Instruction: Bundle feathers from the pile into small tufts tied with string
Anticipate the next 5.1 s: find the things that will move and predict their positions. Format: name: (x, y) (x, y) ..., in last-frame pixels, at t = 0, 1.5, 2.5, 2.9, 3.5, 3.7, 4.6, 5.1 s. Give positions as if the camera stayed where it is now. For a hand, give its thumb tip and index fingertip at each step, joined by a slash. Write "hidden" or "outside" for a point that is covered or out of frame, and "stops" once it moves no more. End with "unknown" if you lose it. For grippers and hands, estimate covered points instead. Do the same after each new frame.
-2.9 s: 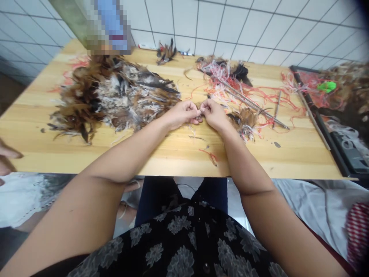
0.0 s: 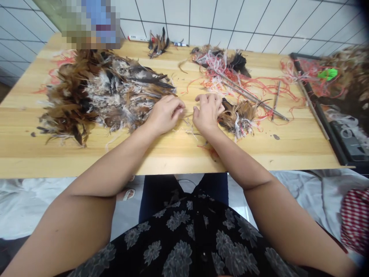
bunch of light brown feathers: hidden (176, 106) (181, 106) (184, 101) (188, 93) (187, 92) (185, 93) (183, 94)
left hand: (180, 113)/(183, 112) (175, 97)/(170, 99) (182, 98)/(178, 103) (187, 105)/(187, 108) (184, 106)/(182, 103) (186, 104)/(180, 106) (138, 85)/(142, 84) (143, 85)/(142, 80)
right hand: (195, 109)/(192, 102) (192, 101)/(192, 96) (177, 97)/(181, 108) (179, 94)/(189, 106) (185, 110)/(183, 111) (184, 110)/(182, 110) (184, 108)/(180, 112) (181, 109)/(178, 113)

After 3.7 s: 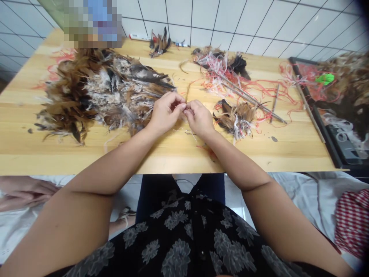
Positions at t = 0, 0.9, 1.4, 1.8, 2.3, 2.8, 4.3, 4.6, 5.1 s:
bunch of light brown feathers: (188, 92) (185, 94) (183, 94) (189, 92) (187, 96) (186, 96) (171, 88) stops
left hand: (186, 105)/(180, 106) (139, 84)/(143, 83) (143, 84)/(143, 79) (184, 100)/(174, 101) (190, 106)/(179, 106) (187, 109)/(181, 108) (186, 100)/(175, 103) (188, 100)/(176, 105) (187, 97)/(175, 104)
right hand: (184, 111)/(182, 110) (184, 109)/(180, 112) (181, 109)/(178, 113) (185, 105)/(180, 108) (183, 108)/(179, 109) (184, 109)/(180, 110) (174, 108)/(178, 112) stops

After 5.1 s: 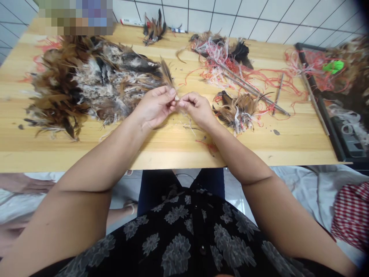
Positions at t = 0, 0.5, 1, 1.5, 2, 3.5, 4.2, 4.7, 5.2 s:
bunch of light brown feathers: (168, 78) (172, 79) (182, 86) (192, 81) (191, 81) (188, 81) (177, 92) (190, 82) (197, 78)
left hand: (184, 88)/(172, 95) (186, 92)/(172, 97) (187, 95)/(175, 96) (148, 76)/(141, 80) (158, 110)/(149, 106) (151, 97)/(153, 98) (168, 102)/(165, 105) (169, 96)/(163, 94) (171, 96)/(170, 96)
right hand: (172, 101)/(177, 106) (173, 97)/(179, 105) (169, 96)/(182, 107) (179, 85)/(186, 101) (181, 89)/(186, 102) (178, 93)/(181, 103) (173, 106)/(177, 112) (180, 94)/(186, 103) (186, 84)/(188, 97)

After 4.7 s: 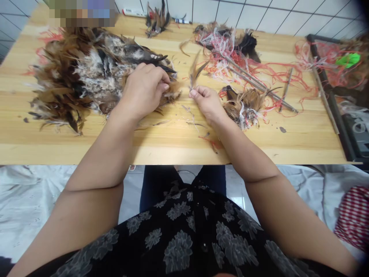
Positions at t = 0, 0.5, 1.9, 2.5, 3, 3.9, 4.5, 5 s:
bunch of light brown feathers: (194, 75) (202, 71) (194, 76) (185, 80) (186, 80) (170, 70) (171, 70) (178, 78)
left hand: (173, 90)/(166, 88) (175, 91)/(173, 90) (188, 85)/(171, 89) (191, 94)/(175, 93) (191, 94)/(182, 94) (184, 81)/(178, 85) (185, 83)/(175, 87) (189, 91)/(178, 93)
right hand: (184, 88)/(189, 98) (190, 78)/(191, 92) (184, 87)/(187, 98) (171, 90)/(186, 103) (175, 92)/(187, 102) (173, 96)/(181, 100) (174, 91)/(182, 97) (170, 96)/(180, 103)

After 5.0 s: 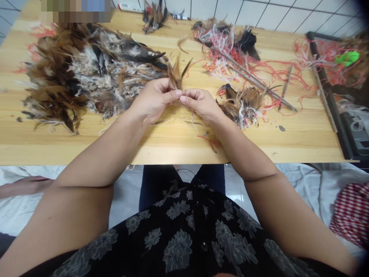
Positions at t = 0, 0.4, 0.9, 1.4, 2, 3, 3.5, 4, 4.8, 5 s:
bunch of light brown feathers: (176, 76) (182, 77) (197, 63) (194, 65) (192, 67) (187, 72) (186, 73) (182, 78) stops
left hand: (187, 89)/(177, 91) (188, 86)/(178, 91) (168, 80)/(165, 80) (175, 93)/(171, 90) (170, 75)/(159, 79) (179, 83)/(161, 85) (173, 90)/(165, 91) (178, 94)/(169, 92) (182, 91)/(175, 92) (185, 91)/(175, 94)
right hand: (168, 94)/(179, 101) (167, 88)/(183, 101) (191, 71)/(190, 89) (186, 76)/(189, 91) (186, 80)/(187, 94) (182, 85)/(181, 94) (182, 87)/(183, 94) (180, 92)/(182, 100) (178, 86)/(182, 100) (176, 86)/(180, 99)

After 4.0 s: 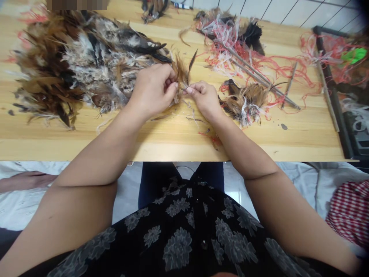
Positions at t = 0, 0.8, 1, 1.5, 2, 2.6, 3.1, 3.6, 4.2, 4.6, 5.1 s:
bunch of light brown feathers: (183, 72) (185, 69) (185, 70) (183, 69) (186, 67) (184, 68) (184, 68) (177, 66) (191, 64) stops
left hand: (179, 89)/(170, 87) (183, 86)/(176, 86) (186, 86)/(176, 88) (183, 84)/(178, 90) unknown
right hand: (181, 87)/(183, 95) (179, 80)/(183, 95) (177, 80)/(181, 94) (175, 85)/(183, 97) (186, 81)/(189, 94) (181, 85)/(182, 97) (177, 85)/(181, 98) (167, 80)/(179, 99) (186, 70)/(191, 91) (189, 72)/(192, 89) (187, 69)/(189, 91)

